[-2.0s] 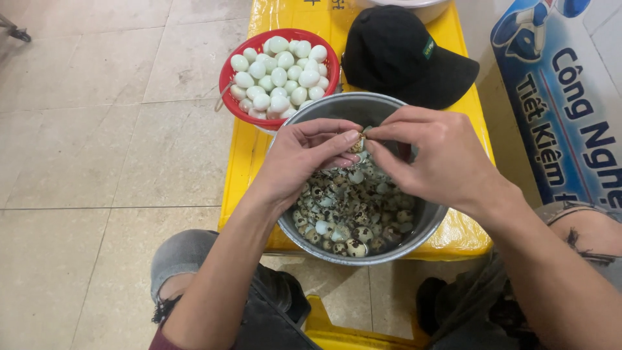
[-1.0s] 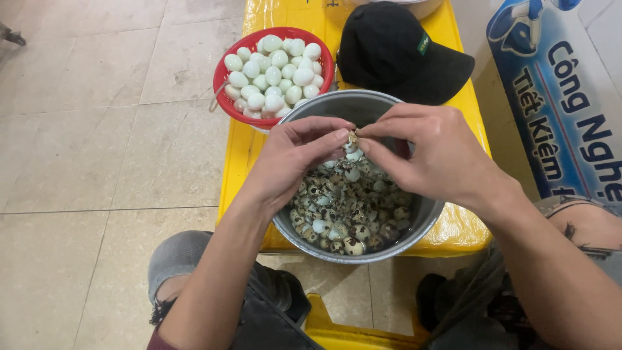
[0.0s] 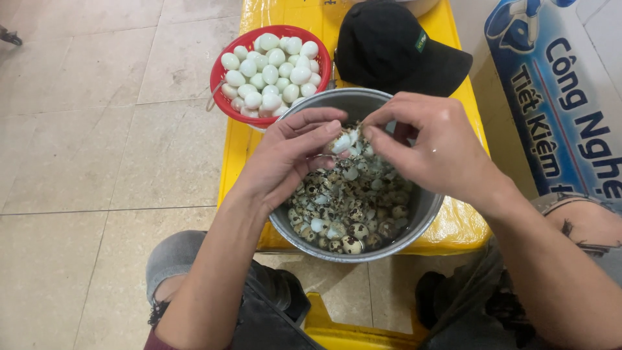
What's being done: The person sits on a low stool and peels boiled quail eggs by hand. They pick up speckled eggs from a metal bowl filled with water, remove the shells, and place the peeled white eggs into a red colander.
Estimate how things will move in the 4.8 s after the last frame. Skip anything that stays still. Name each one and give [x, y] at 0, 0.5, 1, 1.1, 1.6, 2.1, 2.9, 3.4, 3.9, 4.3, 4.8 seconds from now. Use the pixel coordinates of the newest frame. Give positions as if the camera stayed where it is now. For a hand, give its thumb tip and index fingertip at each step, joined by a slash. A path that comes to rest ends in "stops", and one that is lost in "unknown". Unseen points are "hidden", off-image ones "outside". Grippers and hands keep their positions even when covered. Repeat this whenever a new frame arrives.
quail egg: [340, 142] [328, 142] [328, 144] [321, 136] [336, 142] [327, 128] [335, 141] [315, 143] [305, 114] [298, 92] [290, 68]
left hand: [338, 131]/[344, 118] [338, 134]/[340, 116] [338, 134]/[342, 114] [328, 123]/[339, 113] [342, 140]/[346, 122] [342, 131]/[338, 116] [347, 147]/[350, 136] [356, 151]/[352, 128] [339, 148]/[349, 126] [334, 168]/[358, 147] [308, 86]/[311, 81]
right hand: [368, 131]/[365, 131] [371, 122]/[370, 123] [388, 103]/[385, 106] [391, 101]/[389, 103] [396, 97]/[390, 97] [369, 134]/[372, 132] [351, 145]/[349, 140] [371, 132]/[365, 135] [371, 143]/[376, 137] stops

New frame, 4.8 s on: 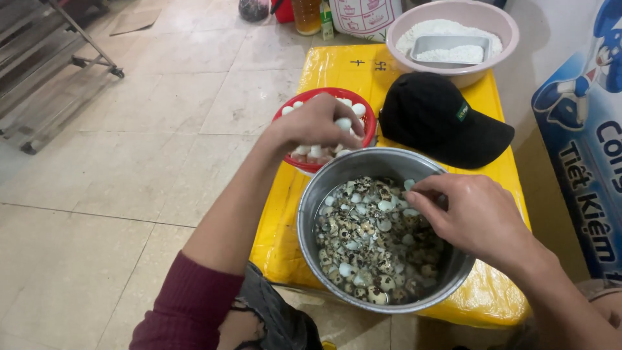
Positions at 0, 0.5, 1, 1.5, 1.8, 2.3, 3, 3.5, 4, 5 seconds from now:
quail egg: [343, 124] [324, 98] [330, 96] stops
left hand: [356, 141]/[359, 137] [314, 100]/[314, 91] [377, 199]/[379, 192] [380, 192]/[383, 190] [379, 194]/[380, 191] [382, 181]/[392, 188] [391, 183]/[385, 171] [385, 182]/[393, 179] [384, 168]/[400, 173] [386, 176]/[397, 167]
right hand: [410, 198]/[414, 196] [415, 200]/[415, 199] [413, 207]/[422, 203] [412, 200]/[407, 197] [412, 200]/[405, 201] [390, 189]/[390, 182] [394, 201]/[392, 176] [422, 244]/[421, 232] [386, 189]/[391, 162] [389, 191]/[396, 169]

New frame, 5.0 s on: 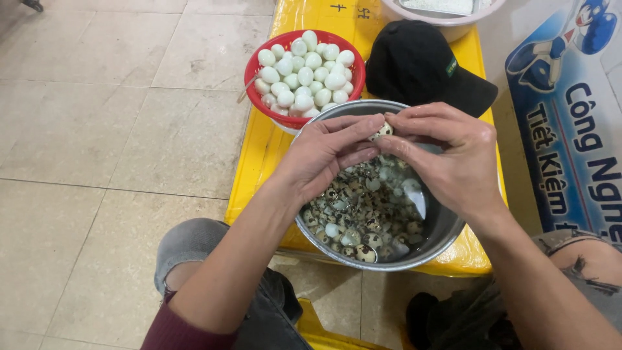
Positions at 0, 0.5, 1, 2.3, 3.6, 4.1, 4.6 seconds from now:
quail egg: [382, 131] [377, 133] [374, 136] [379, 149] [385, 149] stops
left hand: [377, 126]/[386, 119] [379, 120]/[386, 123] [379, 118]/[369, 133] [388, 129]/[379, 148] [386, 144]/[390, 133] [385, 148]/[388, 127] [389, 150]/[389, 133]
right hand: [380, 143]/[388, 118] [386, 137]/[391, 128] [391, 139]/[390, 130] [400, 148]/[402, 150] [407, 144]/[410, 147] [402, 148]/[399, 140] [402, 149]/[402, 144]

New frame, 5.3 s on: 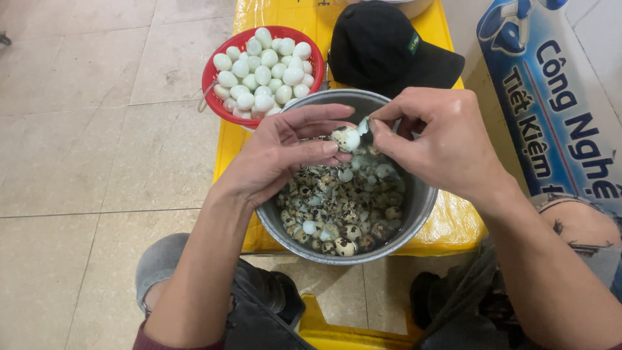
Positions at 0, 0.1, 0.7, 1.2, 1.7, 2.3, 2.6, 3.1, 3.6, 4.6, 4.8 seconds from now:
quail egg: [345, 139] [355, 139] [348, 156] [336, 139] [335, 141] [341, 137] [338, 127] [315, 94] [322, 123] [332, 138] [331, 139]
left hand: [337, 153]/[349, 116] [335, 151]/[348, 122] [349, 167]/[356, 143] [346, 153]/[349, 126] [348, 154]/[350, 129] [342, 151]/[351, 118] [334, 142]/[345, 107] [315, 111]/[310, 84] [347, 137]/[341, 108] [348, 142]/[352, 131] [346, 143]/[352, 133]
right hand: [373, 125]/[371, 127] [372, 127]/[370, 127] [372, 122]/[371, 127] [353, 144]/[349, 138] [356, 147]/[351, 144] [366, 139]/[366, 140] [366, 137]/[368, 137] [345, 174]/[349, 175] [352, 129]/[348, 122] [349, 138]/[346, 137] [347, 141]/[346, 139]

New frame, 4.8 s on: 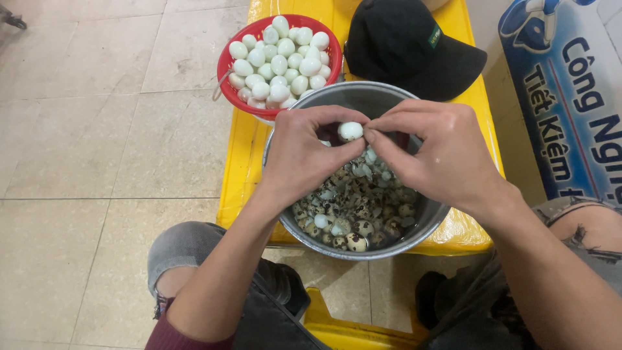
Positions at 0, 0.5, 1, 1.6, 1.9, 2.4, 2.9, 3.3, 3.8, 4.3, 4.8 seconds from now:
quail egg: [350, 131] [356, 128] [348, 116] [342, 108] [344, 115] [353, 127] [353, 114] [343, 106] [354, 124] stops
left hand: [365, 136]/[372, 125] [374, 140]/[379, 114] [369, 137]/[367, 99] [361, 127]/[360, 90] [366, 124]/[365, 102] [367, 133]/[366, 113] [370, 134]/[371, 100] [361, 128]/[358, 87] [369, 134]/[370, 112] [373, 140]/[372, 103] [368, 136]/[369, 114]
right hand: [366, 134]/[365, 132] [378, 133]/[375, 135] [388, 124]/[381, 126] [394, 122]/[388, 121] [373, 119]/[369, 114] [371, 129]/[367, 124] [387, 119]/[382, 121] [393, 118]/[388, 115] [370, 130]/[368, 123] [384, 127]/[377, 125] [369, 132]/[368, 123]

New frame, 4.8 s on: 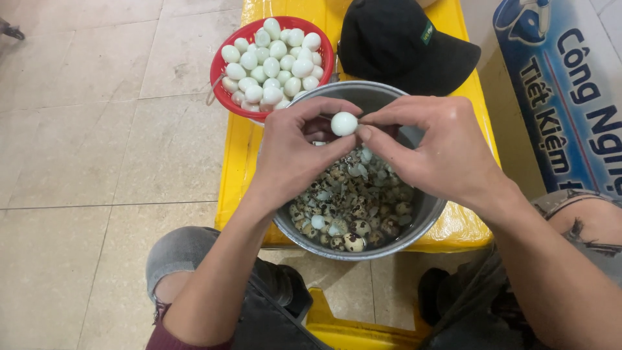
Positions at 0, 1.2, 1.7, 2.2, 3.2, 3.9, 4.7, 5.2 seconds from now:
quail egg: [344, 123] [345, 117] [332, 102] [325, 98] [341, 123] [346, 135] [309, 138] hidden
left hand: [360, 136]/[360, 113] [364, 138]/[361, 96] [338, 115]/[346, 84] [318, 90]/[330, 79] [352, 134]/[354, 114] [353, 147]/[354, 131] [304, 153]/[322, 108] [338, 163]/[331, 152]
right hand: [359, 132]/[358, 123] [382, 121]/[376, 122] [380, 141]/[372, 145] [407, 113]/[398, 116] [356, 128]/[356, 121] [364, 139]/[369, 137] unknown

